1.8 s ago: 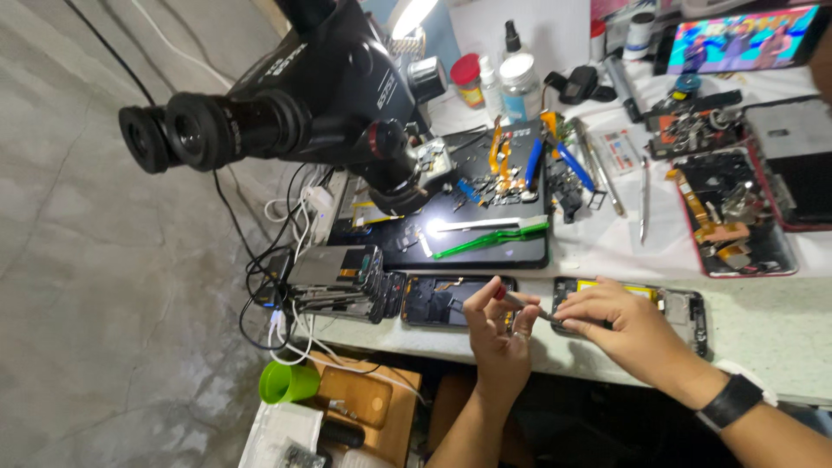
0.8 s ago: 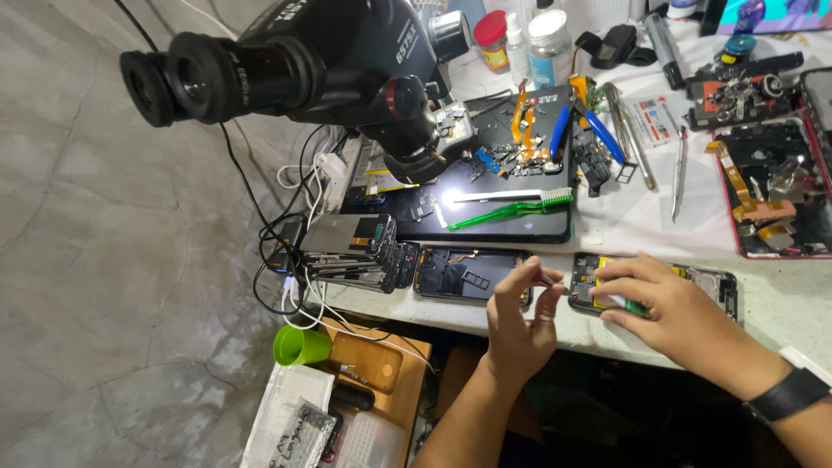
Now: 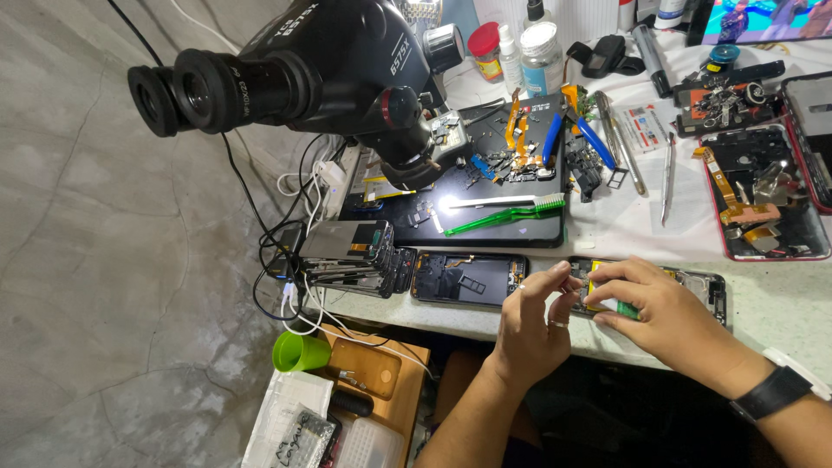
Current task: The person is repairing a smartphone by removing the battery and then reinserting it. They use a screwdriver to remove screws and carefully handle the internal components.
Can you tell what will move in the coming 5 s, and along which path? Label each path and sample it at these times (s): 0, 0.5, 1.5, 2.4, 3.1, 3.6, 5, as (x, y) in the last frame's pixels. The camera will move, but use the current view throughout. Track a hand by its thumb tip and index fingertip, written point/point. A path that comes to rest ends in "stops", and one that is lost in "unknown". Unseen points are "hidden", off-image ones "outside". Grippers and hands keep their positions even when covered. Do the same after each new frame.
left hand: (572, 293)/(563, 263) (577, 290)/(582, 255) (592, 292)/(581, 264) (583, 290)/(576, 260) (588, 290)/(583, 264) (592, 292)/(582, 264) (581, 287)/(557, 264)

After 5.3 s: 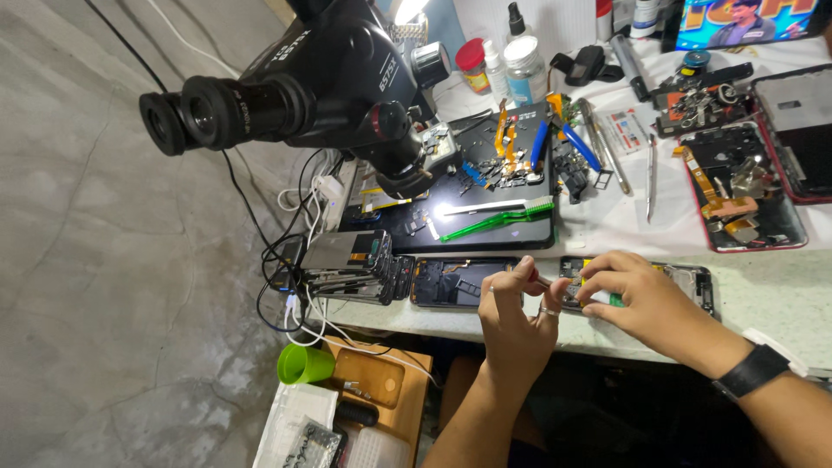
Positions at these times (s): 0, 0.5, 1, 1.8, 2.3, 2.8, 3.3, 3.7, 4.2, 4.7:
silver screwdriver with red cap: (549, 285) (534, 279) (543, 282) (531, 297) (532, 296) stops
left hand: (565, 282)/(530, 260) (540, 284)/(502, 259) (548, 287)/(506, 258) (533, 311)/(536, 313) (531, 318)/(534, 299) (558, 314)/(560, 290) (567, 311)/(571, 287) (583, 311)/(586, 294) (624, 322)/(617, 294) (624, 320)/(618, 297)
right hand: (586, 315)/(586, 301) (611, 288)/(610, 279) (612, 303)/(607, 295) (705, 271)/(709, 263) (675, 307)/(676, 287) (643, 323)/(642, 291) (628, 328)/(623, 302) (700, 277)/(688, 258) (671, 301)/(673, 273) (676, 304)/(680, 278)

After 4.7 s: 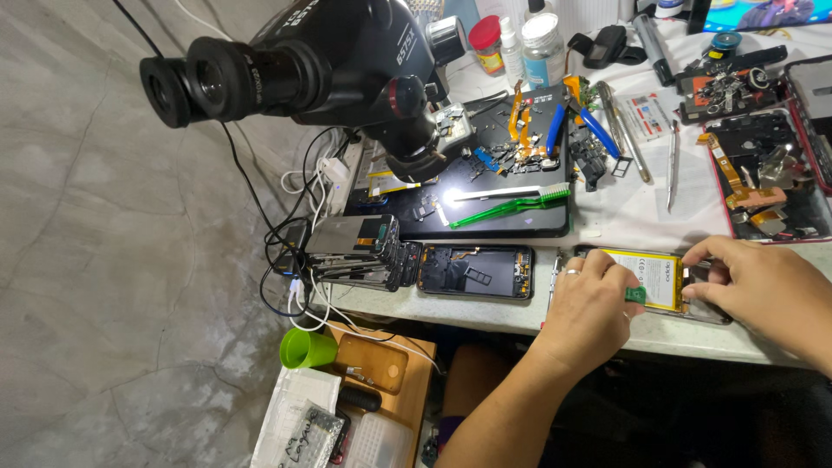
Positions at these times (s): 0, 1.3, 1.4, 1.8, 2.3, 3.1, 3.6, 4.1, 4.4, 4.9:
left hand: (639, 309)/(633, 286) (629, 306)/(625, 290) (631, 306)/(625, 289) (634, 305)/(626, 287) (634, 308)/(624, 286) (633, 305)/(625, 287) (623, 303)/(621, 287) (614, 302)/(623, 272) (602, 304)/(612, 284) (601, 300)/(610, 287)
right hand: (689, 294)/(694, 268) (621, 287)/(622, 247) (624, 284)/(623, 244) (640, 277)/(633, 242) (646, 277)/(637, 252) (649, 297)/(659, 293) (635, 299)/(649, 286) (646, 287)/(651, 275) (635, 295)/(649, 290) (638, 290)/(651, 292)

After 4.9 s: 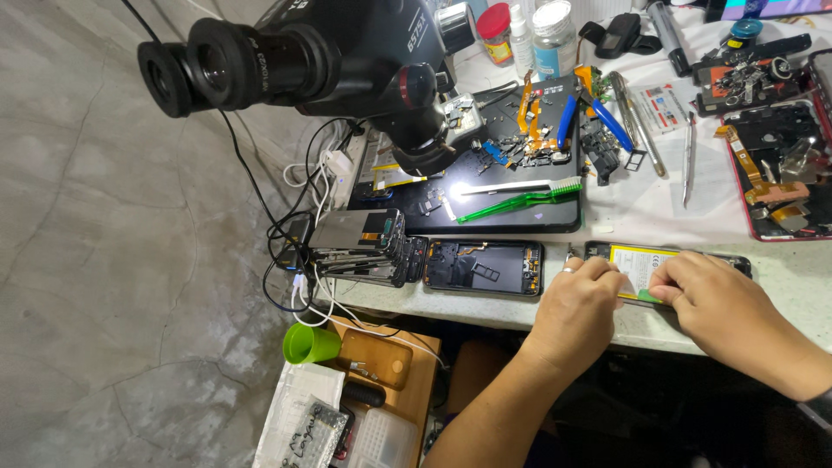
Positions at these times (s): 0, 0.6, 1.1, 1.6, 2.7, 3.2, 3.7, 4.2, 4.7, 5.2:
opened smartphone with yellow-edged battery: (666, 278) (669, 279) (667, 280) (666, 282) (665, 295) stops
left hand: (613, 298)/(623, 285) (624, 294)/(627, 289) (624, 305)/(629, 292) (649, 323)/(643, 317) (641, 330)/(637, 320) stops
right hand: (652, 288)/(665, 290) (649, 290)/(664, 290) (669, 321)/(658, 292) (673, 319)/(681, 290) (703, 282)/(697, 272) (714, 290)/(710, 286) (716, 287)/(705, 280) (721, 293)/(703, 279) (711, 281)/(696, 270) (728, 291)/(696, 270)

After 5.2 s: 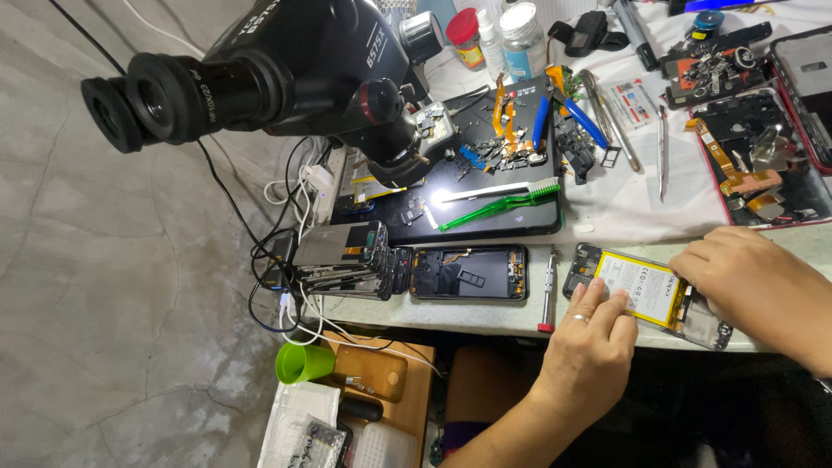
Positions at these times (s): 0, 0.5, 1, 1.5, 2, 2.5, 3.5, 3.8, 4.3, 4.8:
right hand: (710, 286)/(678, 267) (697, 280)/(680, 267) (701, 281)/(676, 265) (687, 273)/(680, 260) (696, 274)/(676, 265) (703, 283)/(678, 266) (693, 283)/(682, 271) (689, 276)/(683, 264) (687, 282)/(683, 285) (678, 278)/(679, 266)

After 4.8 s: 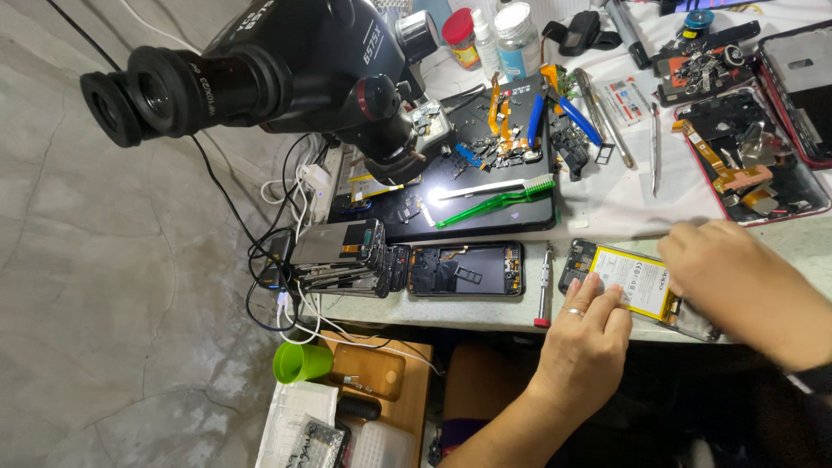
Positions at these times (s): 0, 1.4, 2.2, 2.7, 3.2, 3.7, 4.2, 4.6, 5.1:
right hand: (673, 272)/(675, 260) (694, 260)/(685, 257) (689, 266)/(684, 269) (680, 267)/(683, 256) (692, 262)/(690, 257) (676, 271)/(675, 262) (683, 270)/(677, 259) (685, 274)/(681, 265) (676, 277)/(674, 274)

